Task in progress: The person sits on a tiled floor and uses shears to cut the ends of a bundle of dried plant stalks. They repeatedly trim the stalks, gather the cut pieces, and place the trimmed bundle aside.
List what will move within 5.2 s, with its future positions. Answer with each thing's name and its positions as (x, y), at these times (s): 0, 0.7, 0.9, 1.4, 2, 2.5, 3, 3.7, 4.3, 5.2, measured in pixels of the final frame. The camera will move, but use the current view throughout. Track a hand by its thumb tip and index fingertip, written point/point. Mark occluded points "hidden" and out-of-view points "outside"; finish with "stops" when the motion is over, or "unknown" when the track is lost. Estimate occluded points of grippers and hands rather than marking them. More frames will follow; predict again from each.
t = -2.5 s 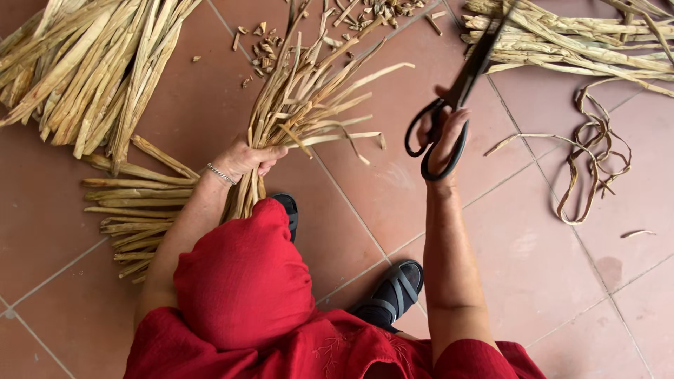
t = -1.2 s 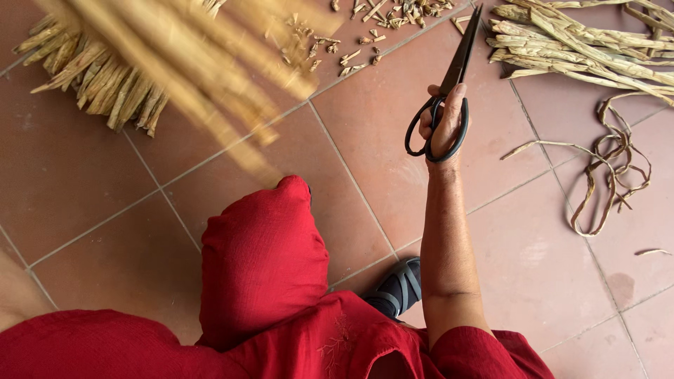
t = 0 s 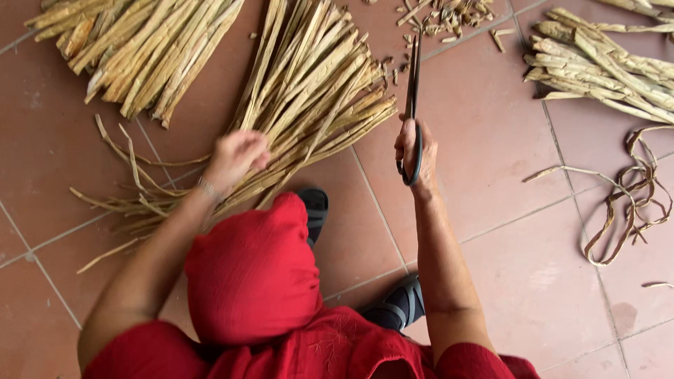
black shears: (411, 118) (391, 140) (375, 137) (367, 142) (392, 146) (388, 145) (415, 158) (386, 159) (403, 169) (382, 179)
bundle of dried plant stalks: (284, 121) (287, 117) (286, 115) (302, 107) (303, 107) (302, 111) (294, 117) (299, 114) (294, 123) (296, 125)
left hand: (264, 144)/(266, 144) (279, 33)/(274, 30) (291, 51)/(287, 45) (326, 120)/(328, 115) (331, 116)/(335, 125) (327, 125)/(327, 137) (330, 140)/(320, 145) (347, 151)/(342, 145) (348, 176)/(341, 167) (352, 153)/(352, 150)
right hand: (410, 120)/(401, 119) (383, 146)/(380, 138) (376, 143)/(366, 131) (372, 143)/(362, 130) (399, 157)/(387, 140) (391, 155)/(382, 145) (417, 162)/(398, 159) (388, 165)/(383, 157) (404, 176)/(387, 176) (380, 181)/(375, 185)

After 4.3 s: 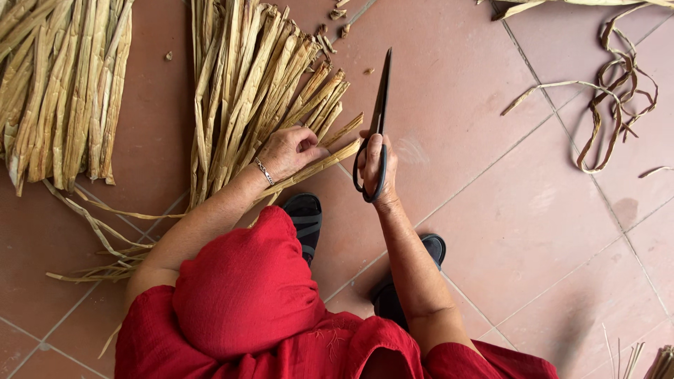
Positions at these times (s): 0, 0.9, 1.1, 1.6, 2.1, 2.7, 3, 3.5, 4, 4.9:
black shears: (376, 128) (359, 144) (368, 145) (366, 152) (367, 145) (367, 147) (377, 149) (362, 161) (360, 152) (371, 141)
bundle of dried plant stalks: (247, 118) (251, 118) (251, 119) (252, 122) (254, 122) (252, 121) (251, 127) (253, 134) (256, 127) (257, 125)
left hand: (323, 151)/(313, 144) (319, 126)/(319, 124) (325, 137)/(322, 136) (323, 114)/(317, 119) (322, 122)/(325, 123) (323, 132)/(326, 132) (323, 138)/(323, 142) (335, 128)/(329, 127) (319, 111)/(311, 102) (329, 128)/(324, 121)
right hand: (380, 137)/(363, 139) (357, 148)/(353, 151) (369, 147)/(357, 154) (369, 156)/(360, 154) (370, 153)/(369, 141) (365, 154)/(367, 150) (377, 151)/(368, 156) (368, 164)/(356, 169) (363, 157)/(356, 158) (371, 147)/(365, 152)

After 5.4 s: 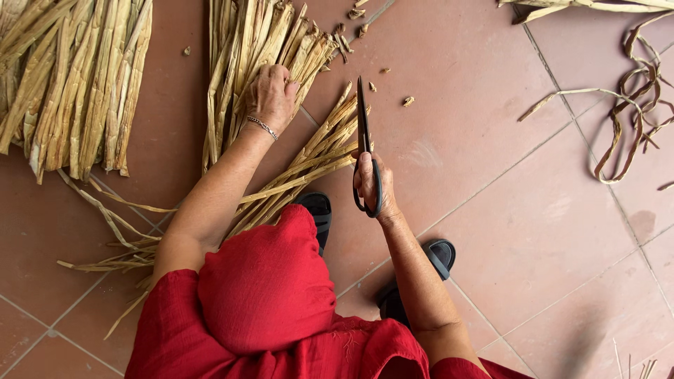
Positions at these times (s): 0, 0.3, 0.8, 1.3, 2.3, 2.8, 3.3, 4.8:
black shears: (364, 147) (361, 141) (366, 136) (370, 140) (360, 122) (360, 131) (359, 124) (357, 121)
left hand: (298, 74)/(290, 65) (322, 99)/(315, 97) (332, 120)/(328, 114) (297, 80)/(284, 67) (316, 110)/(314, 106) (318, 107)/(318, 107) (315, 112)/(315, 115) (311, 107)/(309, 110)
right hand: (365, 152)/(354, 156) (366, 148)/(354, 140) (369, 141)/(359, 144) (369, 146)/(359, 147) (366, 133)/(359, 124) (361, 138)/(353, 145) (371, 137)/(351, 139) (359, 134)/(357, 127)

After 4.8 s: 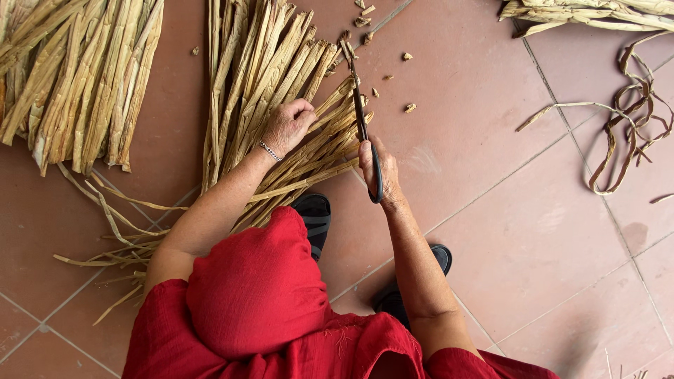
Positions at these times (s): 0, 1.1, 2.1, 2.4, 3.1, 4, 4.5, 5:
black shears: (362, 128) (352, 150) (370, 126) (345, 139) (354, 117) (357, 125) (349, 120) (364, 124)
left hand: (316, 113)/(314, 116) (307, 98)/(300, 94) (324, 122)/(318, 112) (274, 97)/(270, 79) (307, 112)/(304, 109) (290, 90)/(283, 90) (305, 106)/(302, 110) (308, 115)/(302, 118)
right hand: (364, 141)/(362, 134) (358, 147)/(343, 162) (370, 131)/(361, 136) (353, 135)/(337, 152) (356, 128)/(353, 126) (361, 133)/(348, 137) (354, 128)/(346, 135) (364, 131)/(353, 137)

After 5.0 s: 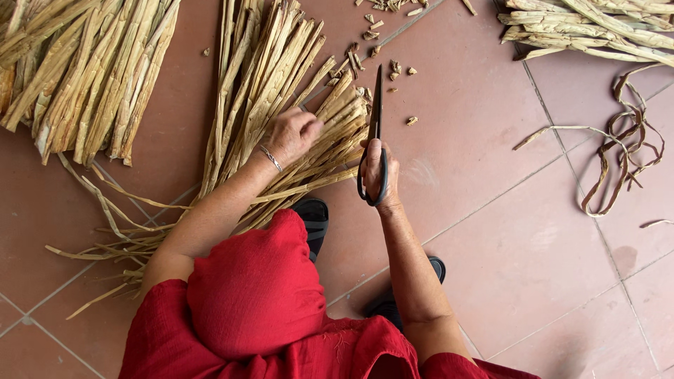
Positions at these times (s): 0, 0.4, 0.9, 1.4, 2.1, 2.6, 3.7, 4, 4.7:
black shears: (375, 135) (352, 145) (361, 130) (372, 128) (359, 127) (367, 132) (359, 134) (365, 132) (364, 125)
left hand: (319, 122)/(313, 126) (297, 100)/(296, 99) (314, 122)/(310, 119) (301, 99)/(295, 97) (306, 115)/(305, 112) (312, 127)/(313, 123) (309, 108)/(310, 107) (308, 116)/(309, 110) (309, 118)/(312, 112)
right hand: (375, 141)/(363, 147) (358, 149)/(344, 158) (363, 139)/(357, 144) (372, 137)/(362, 138) (361, 137)/(356, 129) (368, 140)/(357, 144) (363, 143)/(353, 146) (368, 141)/(362, 143) (364, 131)/(359, 134)

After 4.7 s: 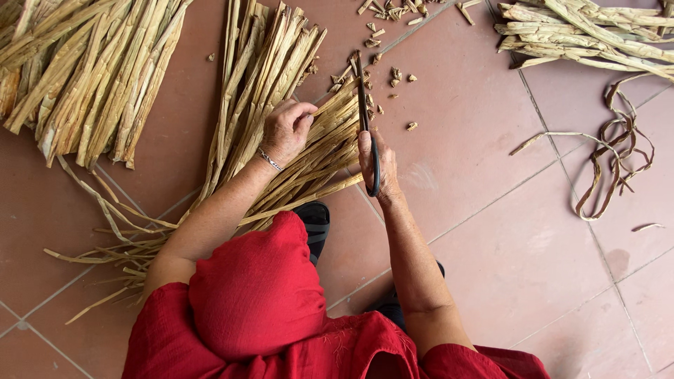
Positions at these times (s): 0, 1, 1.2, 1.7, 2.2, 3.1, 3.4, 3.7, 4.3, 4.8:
black shears: (364, 124) (546, 73) (621, 52) (545, 40) (516, 46) (366, 102) (370, 101) (378, 105) (363, 110) (378, 107)
left hand: (309, 116)/(313, 111) outside outside (268, 26)/(268, 27) (271, 60)/(251, 57) (313, 88)/(314, 90) (317, 100)/(318, 98) (314, 89)/(313, 91) (320, 96)/(321, 100) (307, 87)/(302, 95)

